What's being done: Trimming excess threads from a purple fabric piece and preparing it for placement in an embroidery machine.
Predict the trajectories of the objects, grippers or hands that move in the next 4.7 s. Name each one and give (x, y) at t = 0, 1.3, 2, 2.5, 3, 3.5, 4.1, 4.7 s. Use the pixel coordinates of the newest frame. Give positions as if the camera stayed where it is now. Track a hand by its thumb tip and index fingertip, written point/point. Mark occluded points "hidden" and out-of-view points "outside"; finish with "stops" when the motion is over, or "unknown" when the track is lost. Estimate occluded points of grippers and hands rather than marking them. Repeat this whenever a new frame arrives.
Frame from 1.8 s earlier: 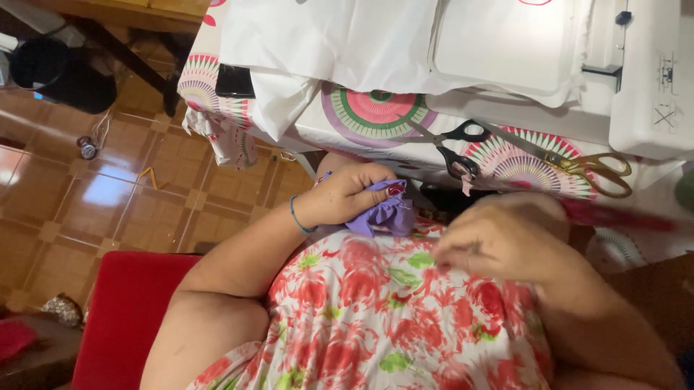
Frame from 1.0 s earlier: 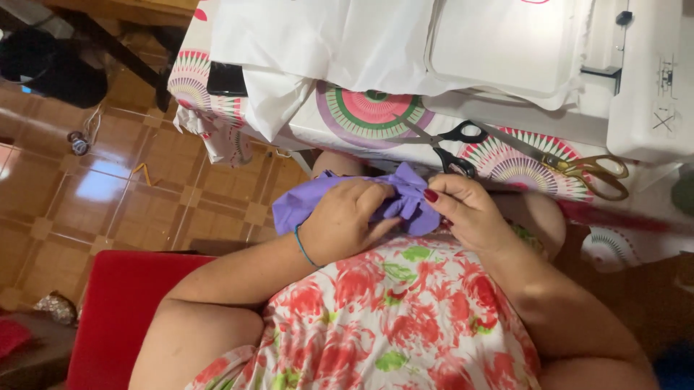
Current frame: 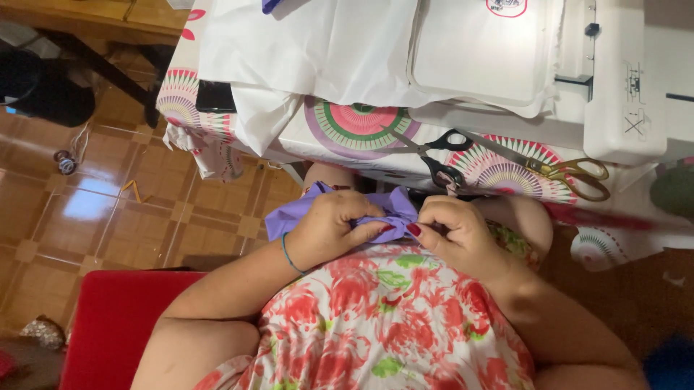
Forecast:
purple fabric piece: (374, 211) (363, 219) (373, 229) (357, 236) (357, 236) (355, 226) (329, 226) (327, 227)
thin loose thread: hidden hidden (448, 190) (418, 216) (398, 198) (375, 190) hidden hidden
left hand: (390, 228)/(387, 213) (379, 242)/(375, 234) (378, 233)/(371, 225) (411, 227)/(416, 205) (387, 207)/(389, 202) (363, 195)/(367, 192) (160, 64)/(165, 74) (154, 90)/(160, 65)
right hand: (411, 224)/(426, 236) (428, 278)/(410, 271) (482, 195)/(458, 194) (431, 238)/(395, 203) (460, 187)/(450, 175) (396, 255)/(393, 246) (400, 257)/(392, 248) (401, 258)/(394, 250)

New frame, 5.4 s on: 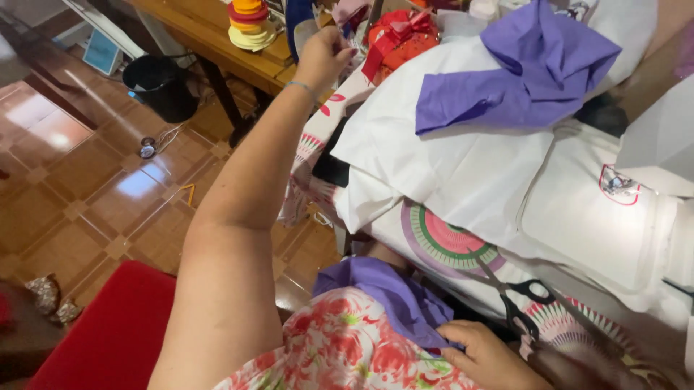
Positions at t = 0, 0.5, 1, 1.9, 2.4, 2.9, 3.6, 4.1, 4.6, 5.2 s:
purple fabric piece: (388, 295) (389, 279) (399, 279) (403, 278) (388, 288) (386, 292) (383, 293) (381, 295) (409, 303) (441, 326)
white plastic cup with blue and pink print: (454, 26) (454, 26) (470, 10) outside (308, 117) (308, 131) (305, 127) (311, 122) (302, 124) (316, 137)
left hand: (350, 55)/(343, 55) (443, 102)/(439, 104) (462, 16)/(463, 18) (462, 9)/(462, 11) (298, 127)/(295, 138) (303, 108)/(305, 109) (305, 117)/(306, 87) (324, 136)/(305, 103) (315, 138)/(292, 100) (448, 326)/(452, 311)
right hand: (440, 350)/(435, 347) (438, 331)/(438, 328) (439, 332)/(438, 325) (443, 329)/(451, 330) (437, 341)/(429, 333) (439, 346)/(429, 340) (436, 346)/(429, 339) (438, 340)/(428, 327) (475, 306)/(464, 291) (464, 302)/(468, 281)

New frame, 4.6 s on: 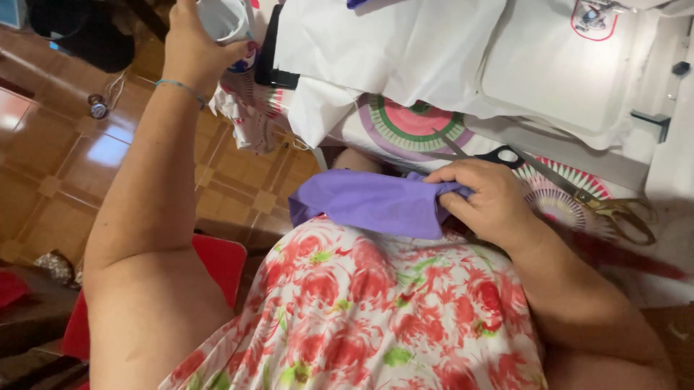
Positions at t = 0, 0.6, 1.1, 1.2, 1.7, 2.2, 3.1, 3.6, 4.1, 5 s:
purple fabric piece: (374, 203) (404, 216) (415, 206) (416, 204) (403, 217) (409, 207) (408, 219) (406, 232) (401, 224) (396, 212)
black-handled scissors: (483, 155) (483, 155) (483, 155) (483, 155) (483, 155) (483, 155) (483, 155) (483, 155) (483, 155) (465, 192)
left hand: (248, 48)/(205, 1) (411, 215)/(416, 201) (401, 207)/(419, 205) (405, 207)/(422, 204) (408, 200)/(429, 179) (416, 185)/(422, 180) (417, 216)/(413, 211) (430, 218)/(430, 222) (426, 225)/(431, 225) (418, 201)/(419, 198)
right hand: (443, 194)/(430, 181) (431, 192)/(432, 170) (459, 198)/(470, 178) (454, 210)/(470, 183) (447, 201)/(437, 192) (463, 194)/(455, 190) (443, 213)/(441, 206) (441, 206)/(439, 200) (431, 214)/(426, 194) (474, 196)/(467, 176)

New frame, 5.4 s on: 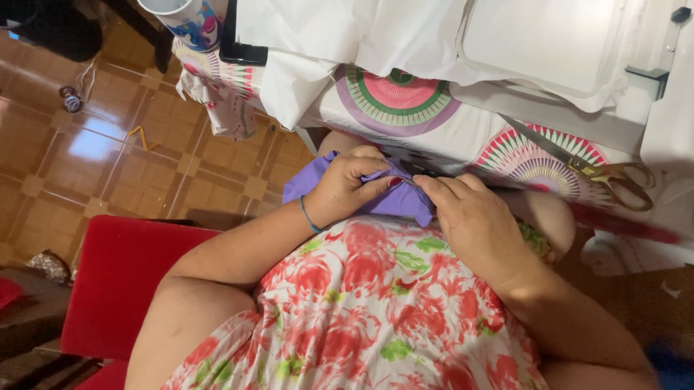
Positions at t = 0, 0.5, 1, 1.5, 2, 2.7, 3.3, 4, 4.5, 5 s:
purple fabric piece: (377, 197) (379, 197) (380, 196) (381, 198) (380, 199) (380, 199) (381, 201) (383, 202) (389, 192) (389, 187)
black-handled scissors: (418, 182) (419, 183) (417, 181) (417, 183) (418, 184) (415, 182) (461, 174) (429, 195) (459, 171) (474, 170)
left hand: (398, 181)/(398, 177) (398, 181)/(399, 179) (399, 182)/(398, 179) (402, 186)/(401, 184) (400, 185)/(400, 183) (401, 187)/(396, 188) (406, 193)/(405, 197) (397, 179)/(407, 189) (396, 178)/(392, 190) (382, 168)/(386, 185)
right hand: (437, 201)/(420, 180) (440, 203)/(423, 181) (440, 203)/(422, 181) (438, 204)/(423, 183) (439, 204)/(422, 182) (436, 201)/(420, 181) (474, 190)/(465, 170) (409, 202)/(405, 182) (431, 172)/(430, 174) (444, 165)/(444, 169)

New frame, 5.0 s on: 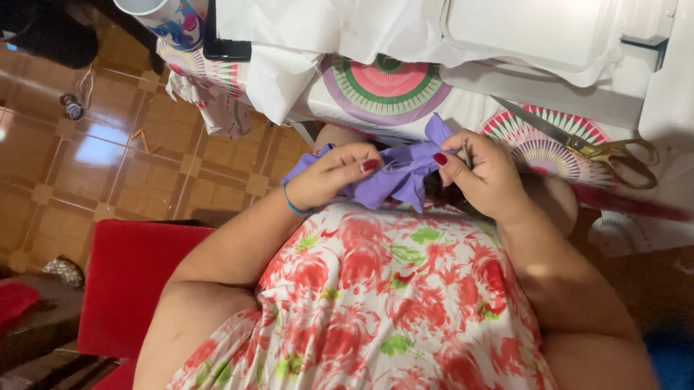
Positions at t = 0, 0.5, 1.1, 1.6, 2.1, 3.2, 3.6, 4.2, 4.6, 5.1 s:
purple fabric piece: (382, 179) (384, 174) (380, 182) (376, 184) (370, 181) (367, 174) (367, 174) (368, 175) stops
black-handled scissors: (467, 157) (456, 161) (454, 157) (463, 186) (416, 183) stops
left hand: (373, 161)/(379, 178) (403, 186)/(404, 187) (399, 186)/(402, 186) (394, 182)/(398, 184) (397, 180)/(397, 185) (403, 183)/(407, 187) stops
right hand: (436, 154)/(437, 158) (427, 160)/(428, 157) (426, 157)/(429, 151) (465, 142)/(429, 143) (425, 189)/(414, 178) (433, 190)/(413, 176) (429, 187)/(413, 176) (426, 189)/(414, 177) (429, 191)/(414, 179) (430, 188)/(419, 175)

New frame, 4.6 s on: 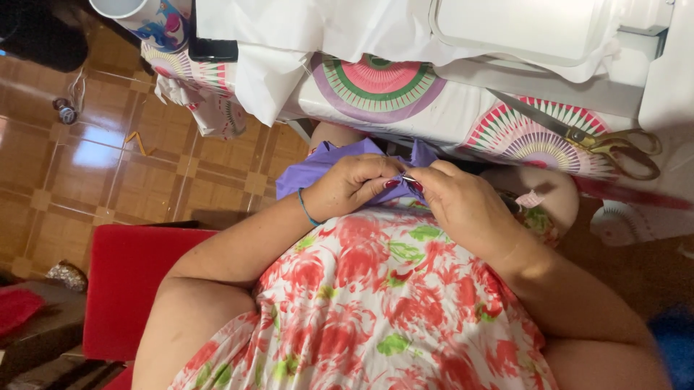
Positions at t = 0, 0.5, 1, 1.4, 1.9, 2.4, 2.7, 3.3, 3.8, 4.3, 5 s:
purple fabric piece: (363, 173) (366, 176) (366, 185) (366, 185) (366, 183) (367, 175) (366, 175) (357, 175) (359, 179) (378, 175) (376, 178)
black-handled scissors: (411, 179) (415, 179) (410, 176) (409, 175) (411, 176) (410, 174) (408, 174) (449, 132) (460, 143) (472, 155) (459, 164)
left hand: (397, 179)/(404, 183) (395, 177)/(402, 180) (395, 178)/(394, 173) (395, 179)/(397, 173) (394, 180)/(396, 174) (392, 177)/(397, 171) (394, 178)/(396, 173) (405, 212)/(412, 215) (394, 188)/(402, 187) (388, 185)/(387, 190) (411, 190)/(408, 194)
right hand: (424, 187)/(409, 175) (425, 184)/(414, 171) (419, 182)/(409, 169) (420, 182)/(410, 169) (421, 182)/(408, 169) (421, 180)/(408, 167) (418, 180)/(405, 167) (446, 143)/(440, 129) (408, 192)/(397, 169) (438, 163)/(441, 159) (433, 158)/(435, 154)

